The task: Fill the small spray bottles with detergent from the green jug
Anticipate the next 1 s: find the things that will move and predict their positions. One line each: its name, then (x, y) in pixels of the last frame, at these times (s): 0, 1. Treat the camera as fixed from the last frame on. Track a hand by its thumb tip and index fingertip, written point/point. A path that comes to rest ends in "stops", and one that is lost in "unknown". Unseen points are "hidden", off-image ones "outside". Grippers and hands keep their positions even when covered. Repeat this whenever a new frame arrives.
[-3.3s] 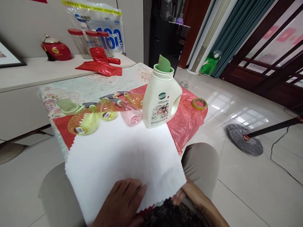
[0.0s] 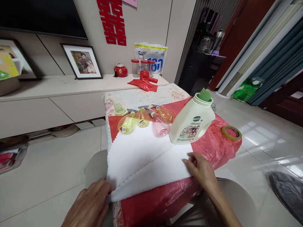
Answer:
white cloth with zigzag edges: (147, 161) (154, 158)
left hand: (105, 199)/(112, 196) (109, 164)/(112, 161)
right hand: (186, 158)/(187, 156) (194, 167)/(201, 177)

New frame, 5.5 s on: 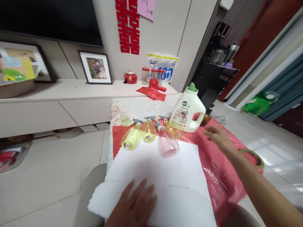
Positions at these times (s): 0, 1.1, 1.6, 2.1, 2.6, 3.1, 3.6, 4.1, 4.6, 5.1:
white cloth with zigzag edges: (156, 183) (170, 190) (170, 186) (178, 188) (179, 194) (179, 196) (186, 194) (184, 191) stops
round yellow spray bottle: (173, 130) (173, 130) (173, 130) (173, 130) (173, 130) (173, 130) (173, 130) (178, 127) (196, 148) (170, 178)
right hand: (202, 132)/(203, 131) (215, 173)/(218, 176) (194, 143)/(197, 142) (214, 157)/(215, 160) (227, 185)/(227, 188) (228, 193)/(232, 196) (182, 131)/(183, 130) (179, 127)/(178, 127) (205, 154)/(198, 138) (179, 130)/(178, 135)

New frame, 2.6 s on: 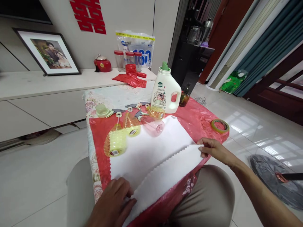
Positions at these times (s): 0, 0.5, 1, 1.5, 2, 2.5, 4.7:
white cloth with zigzag edges: (154, 161) (157, 163) (164, 158) (168, 164) stops
pale green detergent jug: (165, 91) (165, 91) (165, 91) (165, 91) (165, 91) (165, 91) (206, 104)
round yellow spray bottle: (157, 112) (157, 112) (157, 112) (158, 109) (173, 124) (152, 153) (149, 154)
left hand: (136, 196)/(129, 200) (134, 201)/(142, 188) (146, 161)/(153, 152) (163, 180)/(163, 161) (158, 159)/(157, 142) (154, 167)/(145, 140) (153, 163)/(142, 143)
right hand: (198, 148)/(199, 150) (199, 153)/(203, 155) (161, 112)/(163, 111) (158, 108)/(158, 109) (177, 126)/(173, 115) (156, 110)/(157, 116) (216, 101)/(219, 95)

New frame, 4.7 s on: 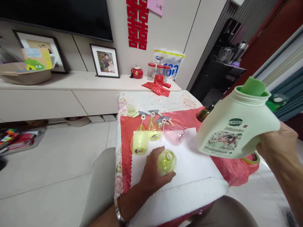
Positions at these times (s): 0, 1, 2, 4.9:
pale green detergent jug: (234, 126) (219, 153) (213, 155) (212, 155)
round yellow spray bottle: (166, 162) (160, 156) stops
left hand: (169, 172)/(163, 149) (165, 164)/(156, 145) stops
right hand: (250, 126)/(254, 120) (235, 149)/(228, 141) (233, 153)/(224, 142) (234, 149)/(226, 143)

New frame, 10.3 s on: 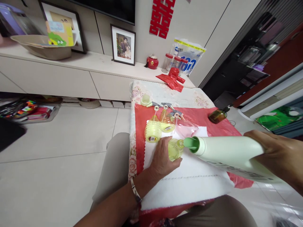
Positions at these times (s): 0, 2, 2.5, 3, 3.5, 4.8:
round yellow spray bottle: (175, 149) (170, 155) (168, 160) (168, 160) (168, 160) (179, 164)
gray spray nozzle with tube: (178, 115) (178, 115) (177, 115) (176, 116) (182, 103) (198, 130)
left hand: (177, 157)/(172, 138) (173, 168)/(168, 143) (168, 172)/(166, 147) (168, 173)/(165, 147) (168, 172)/(166, 147) (189, 166)/(191, 149)

